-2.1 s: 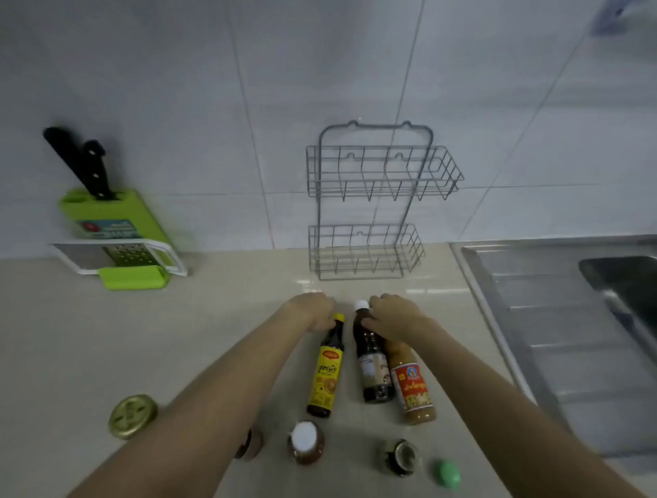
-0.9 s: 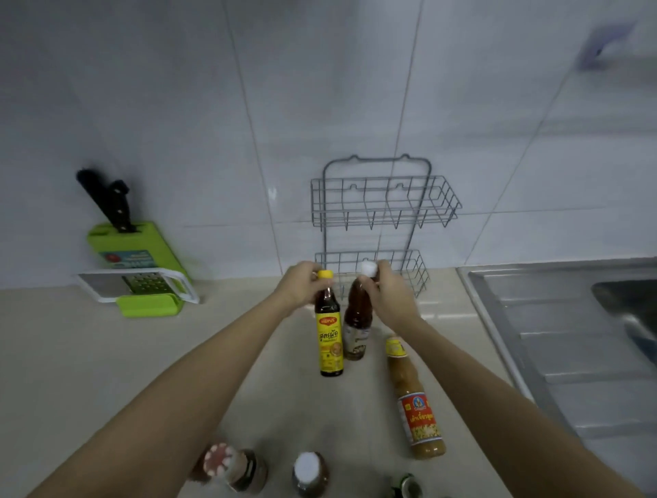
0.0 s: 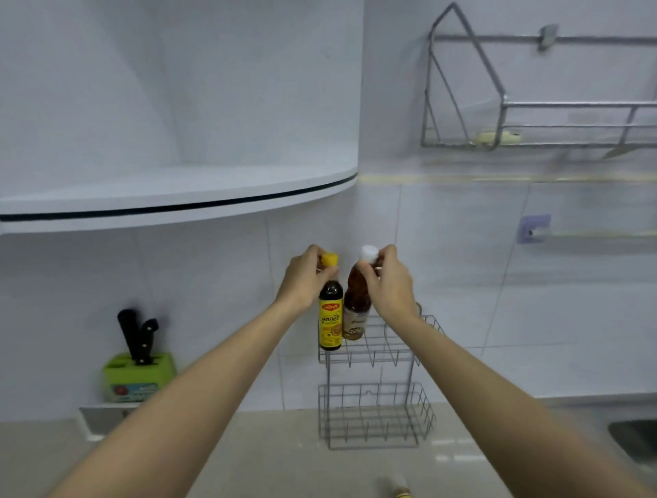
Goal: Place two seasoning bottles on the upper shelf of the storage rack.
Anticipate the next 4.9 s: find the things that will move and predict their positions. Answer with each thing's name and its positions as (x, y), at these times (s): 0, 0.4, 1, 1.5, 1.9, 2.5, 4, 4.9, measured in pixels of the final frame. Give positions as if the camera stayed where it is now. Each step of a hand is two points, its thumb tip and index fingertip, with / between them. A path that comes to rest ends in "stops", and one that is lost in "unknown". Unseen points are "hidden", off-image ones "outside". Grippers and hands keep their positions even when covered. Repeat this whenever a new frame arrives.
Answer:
Maggi sauce bottle with yellow cap: (331, 305) (330, 322) stops
dark fish sauce bottle with white cap: (358, 295) (355, 320) stops
tall tan sauce bottle with red label: (402, 493) (402, 493) (402, 493) (402, 493) outside outside (387, 313) (385, 312)
left hand: (336, 266)/(327, 259) (338, 289)/(328, 281) (339, 297)/(329, 292) (343, 364)/(331, 337) (341, 356)/(328, 335) (340, 355)/(329, 334) (339, 352)/(336, 335) (276, 417)/(273, 409)
right hand: (361, 262)/(372, 262) (353, 288)/(363, 284) (352, 290)/(357, 304) (392, 416)/(396, 422) outside/(408, 487) (389, 480)/(401, 474) (382, 288)/(387, 281) (349, 413)/(366, 425)

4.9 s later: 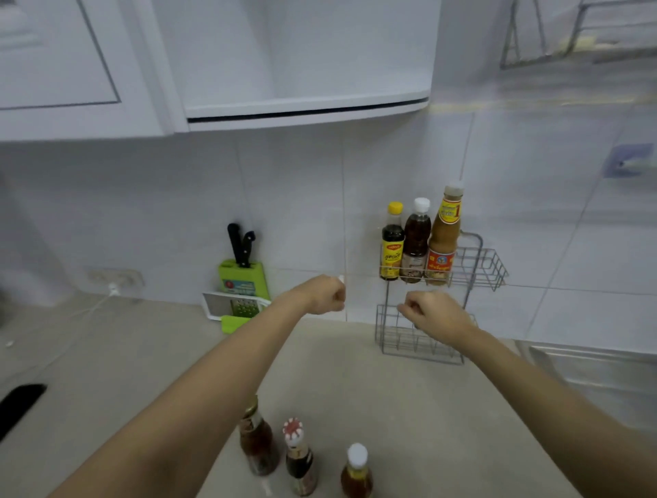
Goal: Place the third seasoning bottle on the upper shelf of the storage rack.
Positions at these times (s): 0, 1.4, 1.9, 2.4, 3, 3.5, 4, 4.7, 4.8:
ketchup bottle with gold cap: (257, 439) (239, 446) (242, 442) (242, 441) (240, 442) (239, 444) (239, 443) (246, 435) (248, 433)
left hand: (342, 303)/(340, 300) (250, 442)/(257, 416) (259, 434)/(264, 409) (256, 437)/(258, 416) (253, 443)/(258, 417) (252, 443)/(255, 421) (253, 443)/(256, 421) (260, 425)/(262, 404) (263, 420)/(264, 396)
right hand: (401, 306)/(414, 317) (235, 418)/(236, 393) (230, 399)/(274, 391) (237, 409)/(251, 385) (242, 417)/(246, 393) (231, 421)/(245, 393) (219, 415)/(247, 384) (241, 394)/(257, 379) (250, 389)/(255, 377)

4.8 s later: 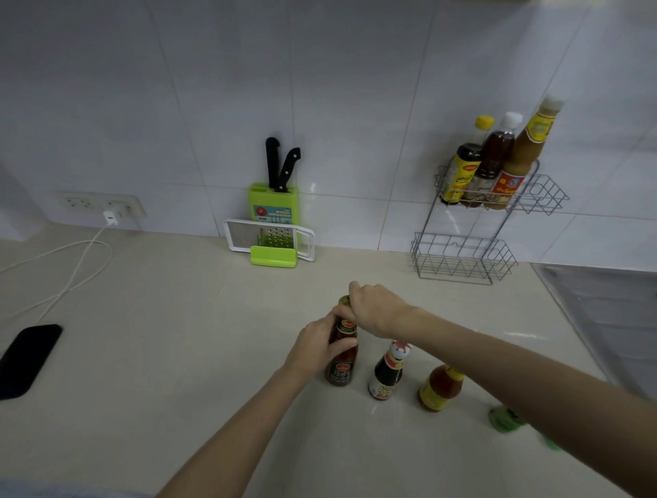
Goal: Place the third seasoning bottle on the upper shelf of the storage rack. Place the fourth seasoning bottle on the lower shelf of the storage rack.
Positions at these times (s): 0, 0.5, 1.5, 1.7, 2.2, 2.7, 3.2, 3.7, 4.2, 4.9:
ketchup bottle with gold cap: (342, 349) (372, 293) (478, 240) (471, 234) (441, 236) (441, 235) (444, 229) stops
oyster sauce bottle with red-and-white cap: (389, 371) (389, 371) (389, 371) (389, 371) (389, 371) (389, 371) (389, 371) (395, 368) (408, 332) (420, 325)
left hand: (356, 337)/(345, 316) (396, 282)/(384, 271) (419, 266)/(415, 263) (420, 263)/(415, 260) (434, 260)/(431, 255) (422, 261)/(409, 254) (349, 336)/(355, 329) (407, 383)/(399, 363) (426, 327)/(418, 311) (439, 316)/(430, 299)
right hand: (344, 310)/(340, 299) (388, 260)/(396, 256) (512, 233)/(505, 240) (496, 223)/(495, 223) (445, 220)/(444, 217) (449, 225)/(451, 218) (423, 281)/(422, 286) (400, 355)/(402, 336) (429, 287)/(412, 275) (431, 272)/(425, 262)

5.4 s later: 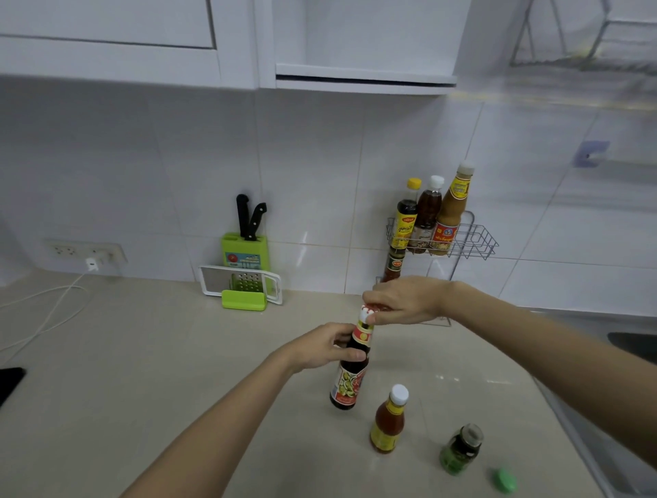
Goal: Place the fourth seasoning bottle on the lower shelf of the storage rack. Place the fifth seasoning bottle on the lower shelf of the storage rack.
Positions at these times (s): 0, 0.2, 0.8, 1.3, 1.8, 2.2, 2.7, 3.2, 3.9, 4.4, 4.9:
oyster sauce bottle with red-and-white cap: (353, 361) (350, 362) (362, 334) (425, 294) (438, 284) (426, 278) (413, 281) stops
chili sauce bottle with yellow label and white cap: (389, 420) (389, 420) (389, 420) (389, 420) (389, 420) (389, 420) (389, 420) (389, 420) (389, 420) (391, 411) (400, 315)
left hand: (364, 353)/(370, 340) (360, 355)/(365, 341) (372, 322)/(375, 310) (395, 292)/(395, 291) (386, 297)/(388, 296) (381, 300)/(381, 296) (381, 301)/(384, 293) (377, 304)/(377, 301) (358, 395)/(370, 386) (401, 420)/(400, 396) (416, 309)/(415, 299)
right hand: (365, 317)/(371, 310) (358, 318)/(373, 316) (357, 290)/(372, 299) (438, 262)/(446, 271) (463, 267)/(464, 279) (433, 263)/(435, 270) (408, 269)/(415, 275) (412, 284)/(413, 278) (417, 357)/(417, 362) (397, 392)/(397, 379) (410, 269)/(416, 270)

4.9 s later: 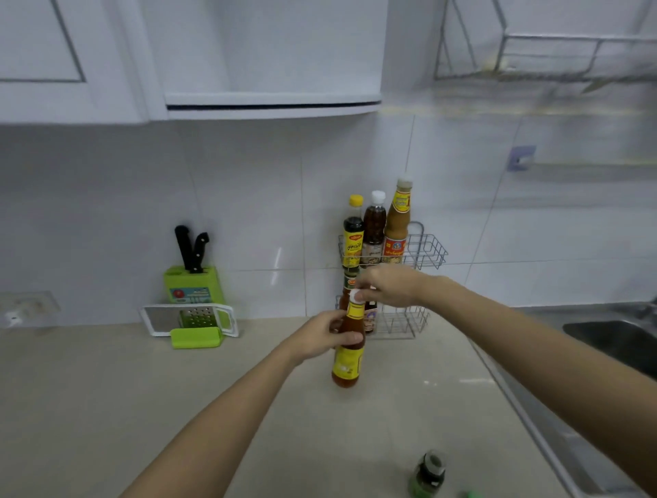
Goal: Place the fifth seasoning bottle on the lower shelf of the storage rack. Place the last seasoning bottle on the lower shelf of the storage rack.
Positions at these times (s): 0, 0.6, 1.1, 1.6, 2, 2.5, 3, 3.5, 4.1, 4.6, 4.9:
chili sauce bottle with yellow label and white cap: (350, 340) (360, 307) (356, 298) (360, 307) (356, 312) (390, 308) (424, 294) (394, 292) (387, 295) (391, 299) (391, 299)
left hand: (364, 333)/(364, 321) (370, 292)/(374, 280) (372, 285)/(364, 277) (371, 293)/(372, 284) (368, 300)/(368, 292) (366, 309)/(364, 312) (348, 319)/(347, 320) (350, 314)/(335, 307) (342, 320)/(345, 315) (349, 342)/(351, 334) (395, 428)/(412, 420)
right hand: (354, 291)/(362, 290) (360, 256)/(361, 257) (349, 252)/(365, 254) (354, 257)/(372, 262) (349, 263)/(363, 275) (400, 268)/(410, 285) (451, 272)/(447, 295) (396, 276)/(406, 282) (383, 278)/(391, 288) (398, 308)/(410, 306) (441, 405)/(448, 399)

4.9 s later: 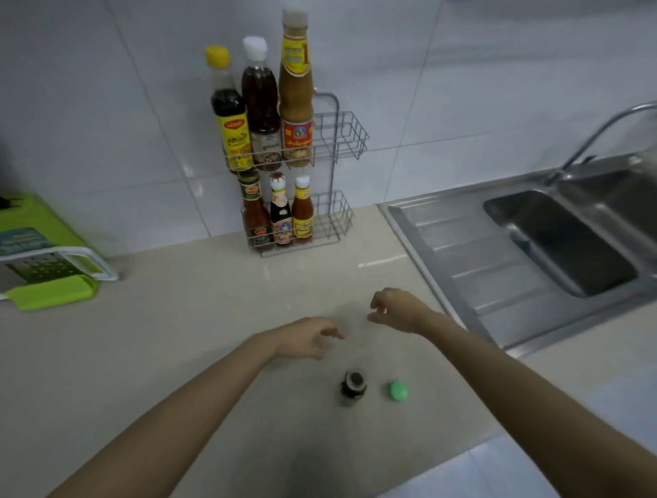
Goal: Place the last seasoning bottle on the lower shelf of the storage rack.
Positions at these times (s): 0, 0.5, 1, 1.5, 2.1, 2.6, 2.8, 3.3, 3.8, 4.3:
small dark bottle with green label: (353, 387) (352, 383) (308, 267) (278, 216) (284, 214) (289, 206) (291, 209) (292, 219) (299, 213) (354, 197)
green bottle cap: (397, 390) (401, 391) (333, 218) (272, 169) (280, 170) (277, 157) (285, 160) (286, 173) (298, 168) (375, 179)
left hand: (319, 354)/(339, 338) (367, 411)/(355, 378) (329, 274)/(310, 243) (301, 216)/(281, 184) (305, 215)/(287, 188) (306, 203)/(289, 173) (312, 207)/(296, 176) (311, 221)/(297, 187) (320, 212)/(303, 193) (248, 247)/(248, 247)
right hand: (368, 318)/(375, 307) (397, 401)/(399, 373) (335, 232)/(334, 209) (265, 183)/(280, 162) (265, 149)/(293, 159) (268, 162)/(276, 156) (271, 171)/(294, 166) (271, 180)/(294, 172) (288, 186)/(294, 182) (354, 176)/(366, 191)

